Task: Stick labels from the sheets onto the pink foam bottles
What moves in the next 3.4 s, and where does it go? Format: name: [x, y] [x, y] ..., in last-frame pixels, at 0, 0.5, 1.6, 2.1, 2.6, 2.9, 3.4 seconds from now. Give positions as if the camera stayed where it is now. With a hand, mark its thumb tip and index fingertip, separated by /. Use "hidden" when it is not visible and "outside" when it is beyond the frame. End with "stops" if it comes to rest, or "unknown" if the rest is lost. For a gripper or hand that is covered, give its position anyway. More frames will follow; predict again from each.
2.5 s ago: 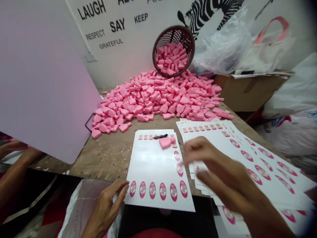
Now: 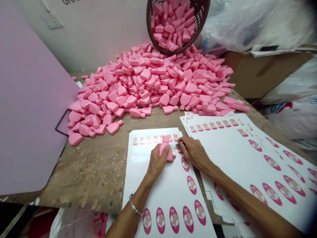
pink foam bottle: [166, 149] [164, 150] [164, 150] [162, 151] [160, 161] stops
small black tweezers: [179, 145] [179, 146] [179, 145] [194, 144] [182, 156] stops
round green label: [175, 147] hidden hidden [179, 141] [165, 157] stops
left hand: [171, 144]/[169, 146] [169, 145]/[169, 146] [170, 144]/[169, 146] [162, 142]/[168, 145] [151, 146]/[170, 151] stops
right hand: [180, 143]/[178, 144] [178, 146]/[179, 148] [176, 147]/[179, 148] [184, 143]/[188, 144] [173, 157]/[171, 153] stops

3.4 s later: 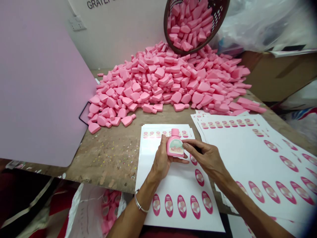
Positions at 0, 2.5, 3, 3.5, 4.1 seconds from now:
small black tweezers: [194, 146] [194, 153] [200, 170] [200, 165] [195, 160]
white label sheet: [175, 177] [175, 177] [175, 177] [172, 169] [170, 169]
left hand: [165, 134]/[183, 139] [112, 116]/[108, 114] [154, 171]/[150, 157] [152, 169]/[147, 156] [151, 169]/[148, 157]
right hand: [184, 146]/[182, 143] [189, 157]/[195, 148] [197, 172]/[201, 165] [200, 165]/[199, 164] [201, 164]/[197, 157]

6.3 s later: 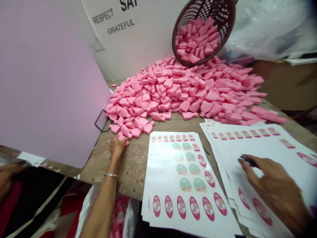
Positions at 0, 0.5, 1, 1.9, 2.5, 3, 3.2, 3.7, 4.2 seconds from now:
pink foam bottle: [123, 139] [155, 176] [171, 182] [176, 185] [175, 184] [173, 181] stops
small black tweezers: [249, 161] [206, 186] [197, 180] [197, 182] [199, 184] [196, 183] [193, 183] [191, 184] [190, 183]
round green label: [185, 184] [185, 184] [185, 184] [185, 184] [185, 183] [179, 182] [176, 184] [174, 184] [173, 184]
left hand: [129, 137]/[121, 139] [159, 173]/[156, 168] [178, 180]/[177, 180] [181, 181]/[180, 180] [179, 180]/[179, 178] [163, 171]/[175, 171] stops
right hand: [238, 164]/[240, 158] [196, 194]/[204, 175] [196, 181]/[196, 178] [195, 182]/[195, 183] [191, 181]/[196, 184] [187, 180]/[184, 175] [183, 181]/[181, 177] stops

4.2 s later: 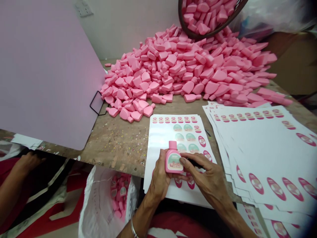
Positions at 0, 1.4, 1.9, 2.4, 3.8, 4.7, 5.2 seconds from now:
pink foam bottle: [173, 159] [132, 146] [126, 143] stops
pink foam bottle: [191, 98] [192, 94] [200, 103] [214, 170] [195, 166] stops
small black tweezers: [192, 161] [199, 97] [212, 103] [236, 157] [213, 164] [212, 163] [211, 161]
round green label: [175, 162] [134, 147] [126, 144] stops
left hand: [163, 150]/[177, 151] [130, 141]/[129, 142] unknown
right hand: [183, 160]/[181, 156] [195, 99]/[197, 95] [207, 106]/[210, 106] [227, 166]/[216, 158] [211, 163]/[210, 166] [207, 162]/[210, 163] [211, 162]/[211, 163]

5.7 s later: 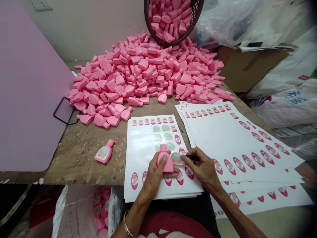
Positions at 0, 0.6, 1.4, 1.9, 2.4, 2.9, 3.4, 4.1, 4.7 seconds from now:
pink foam bottle: [165, 161] [165, 159] [164, 158] [165, 161] [109, 152] [103, 150] stops
pink foam bottle: [126, 114] [126, 114] [126, 114] [126, 114] [125, 115] [139, 148] [162, 148] [166, 146] [163, 145]
small black tweezers: [192, 157] [184, 159] [180, 159] [171, 151] [130, 110] [147, 139] [182, 140] [180, 144] [184, 144]
round green label: [178, 159] [167, 161] [165, 161] [165, 163] [108, 153] [101, 151] stops
left hand: [167, 155]/[170, 153] [154, 149]/[168, 148] [159, 152]/[167, 148] [154, 154]/[166, 155] [105, 149]/[103, 147] [143, 148]/[145, 145] [169, 144]/[167, 146] [169, 141]/[169, 142] [164, 139]/[166, 140]
right hand: [185, 155]/[190, 156] [173, 158]/[171, 156] [171, 158]/[168, 155] [162, 162]/[166, 140] [133, 112]/[128, 108] [149, 135]/[141, 134] [180, 142]/[179, 142] [177, 143]/[177, 144] [178, 143]/[180, 143]

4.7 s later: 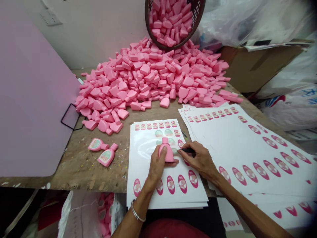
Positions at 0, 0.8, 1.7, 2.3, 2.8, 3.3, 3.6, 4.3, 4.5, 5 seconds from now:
pink foam bottle: [166, 151] [153, 151] [142, 154] [139, 158] [119, 159] [113, 163] stops
pink foam bottle: [116, 127] [116, 127] [116, 127] [116, 127] [115, 129] [139, 170] [151, 164] [154, 159] stops
small black tweezers: [187, 150] [172, 149] [161, 150] [144, 150] [121, 121] [152, 152] [179, 147] [171, 150] stops
round green label: [175, 152] [157, 153] [146, 156] [141, 158] [119, 162] [112, 163] stops
left hand: [166, 146]/[169, 147] [142, 145]/[158, 142] [133, 149]/[147, 145] [132, 167]/[134, 157] [116, 161]/[117, 154] [141, 177]/[141, 162] [155, 160]/[156, 163] [156, 153]/[157, 153] stops
right hand: [181, 150]/[183, 149] [162, 149]/[161, 147] [148, 151]/[149, 149] [132, 158]/[139, 139] [114, 125]/[122, 121] [148, 163]/[150, 163] [176, 147]/[176, 149] [169, 149]/[169, 152] stops

